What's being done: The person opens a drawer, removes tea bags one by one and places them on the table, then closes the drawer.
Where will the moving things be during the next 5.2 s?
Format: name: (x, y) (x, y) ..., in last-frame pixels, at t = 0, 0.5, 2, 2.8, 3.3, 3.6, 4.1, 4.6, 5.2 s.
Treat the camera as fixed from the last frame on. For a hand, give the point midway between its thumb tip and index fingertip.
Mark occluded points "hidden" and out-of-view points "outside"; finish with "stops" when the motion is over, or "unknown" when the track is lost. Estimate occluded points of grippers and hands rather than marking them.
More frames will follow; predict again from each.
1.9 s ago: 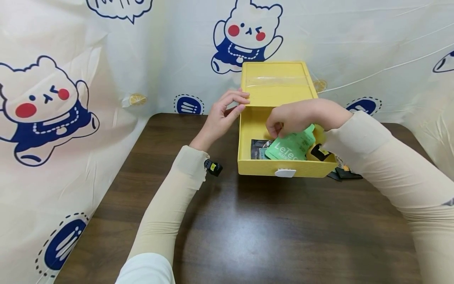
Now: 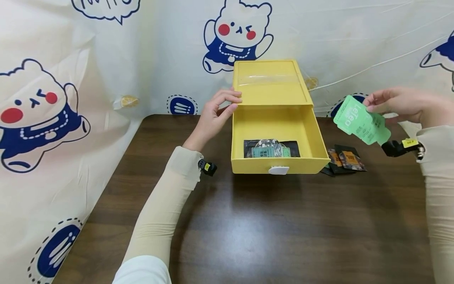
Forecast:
light green LeTea pouch: (361, 121) (350, 147) (345, 160) stops
black floral tea bag with teal label: (265, 151) (265, 151) (265, 151) (265, 151) (265, 151) (265, 151) (264, 150) (263, 146) (269, 135)
right hand: (357, 110) (349, 139) (302, 84) (253, 113) (245, 130) (243, 134) (246, 139) (248, 135) (260, 116)

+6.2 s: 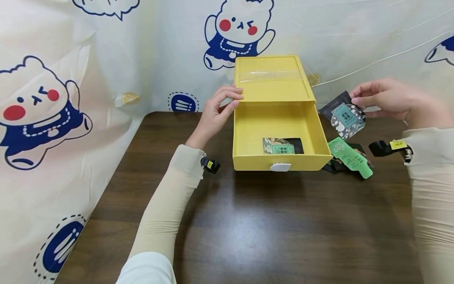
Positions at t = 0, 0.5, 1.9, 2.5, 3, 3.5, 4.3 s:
black floral tea bag with teal label: (343, 115) (350, 134) (348, 151) stops
right hand: (344, 103) (353, 128) (324, 85) (278, 92) (261, 123) (257, 134) (266, 136)

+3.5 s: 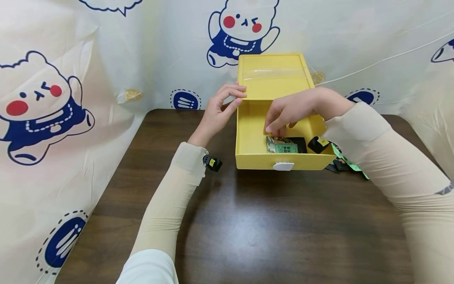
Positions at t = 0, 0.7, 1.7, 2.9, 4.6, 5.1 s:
black patterned tea bag with green label: (287, 146) (291, 144) (334, 104) (361, 140) (360, 143) (360, 143)
right hand: (261, 133) (270, 135) (328, 82) (365, 131) unknown

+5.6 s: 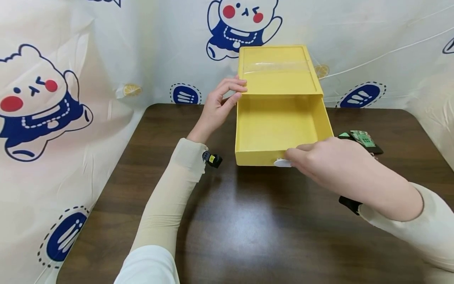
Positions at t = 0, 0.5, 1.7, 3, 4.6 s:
yellow drawer with white handle: (285, 158) (281, 131) (279, 106) stops
yellow drawer with white handle: hidden hidden (274, 127) (273, 147) hidden
right hand: (292, 163) (282, 134) (280, 108) (280, 150) unknown

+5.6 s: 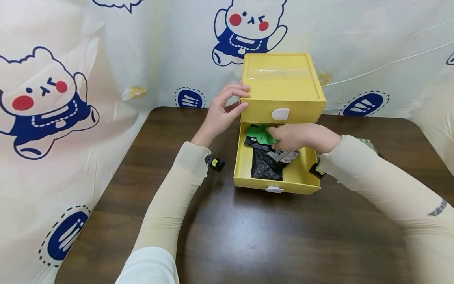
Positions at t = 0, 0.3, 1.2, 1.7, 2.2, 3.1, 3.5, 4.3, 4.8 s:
green LeTea pouch: (264, 135) (269, 149) (271, 162) (272, 161) (278, 150) (342, 130) (357, 154) (341, 176) (337, 178)
right hand: (261, 136) (257, 144) (263, 153) (264, 147) (274, 135) (353, 124) (364, 150) (348, 164) (352, 154)

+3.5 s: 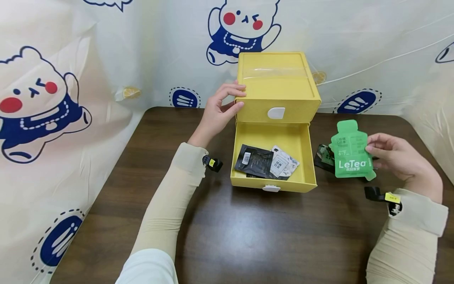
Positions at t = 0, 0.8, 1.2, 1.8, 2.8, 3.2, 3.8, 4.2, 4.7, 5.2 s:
green LeTea pouch: (351, 151) (336, 174) (332, 176) stops
black tea bag with barcode: (255, 161) (255, 161) (255, 161) (255, 161) (255, 161) (254, 165) (256, 164) (253, 162) (257, 157) (263, 148)
right hand: (358, 147) (342, 162) (347, 152) (318, 123) (242, 141) (238, 152) (243, 152) (244, 146) (249, 139) (262, 129)

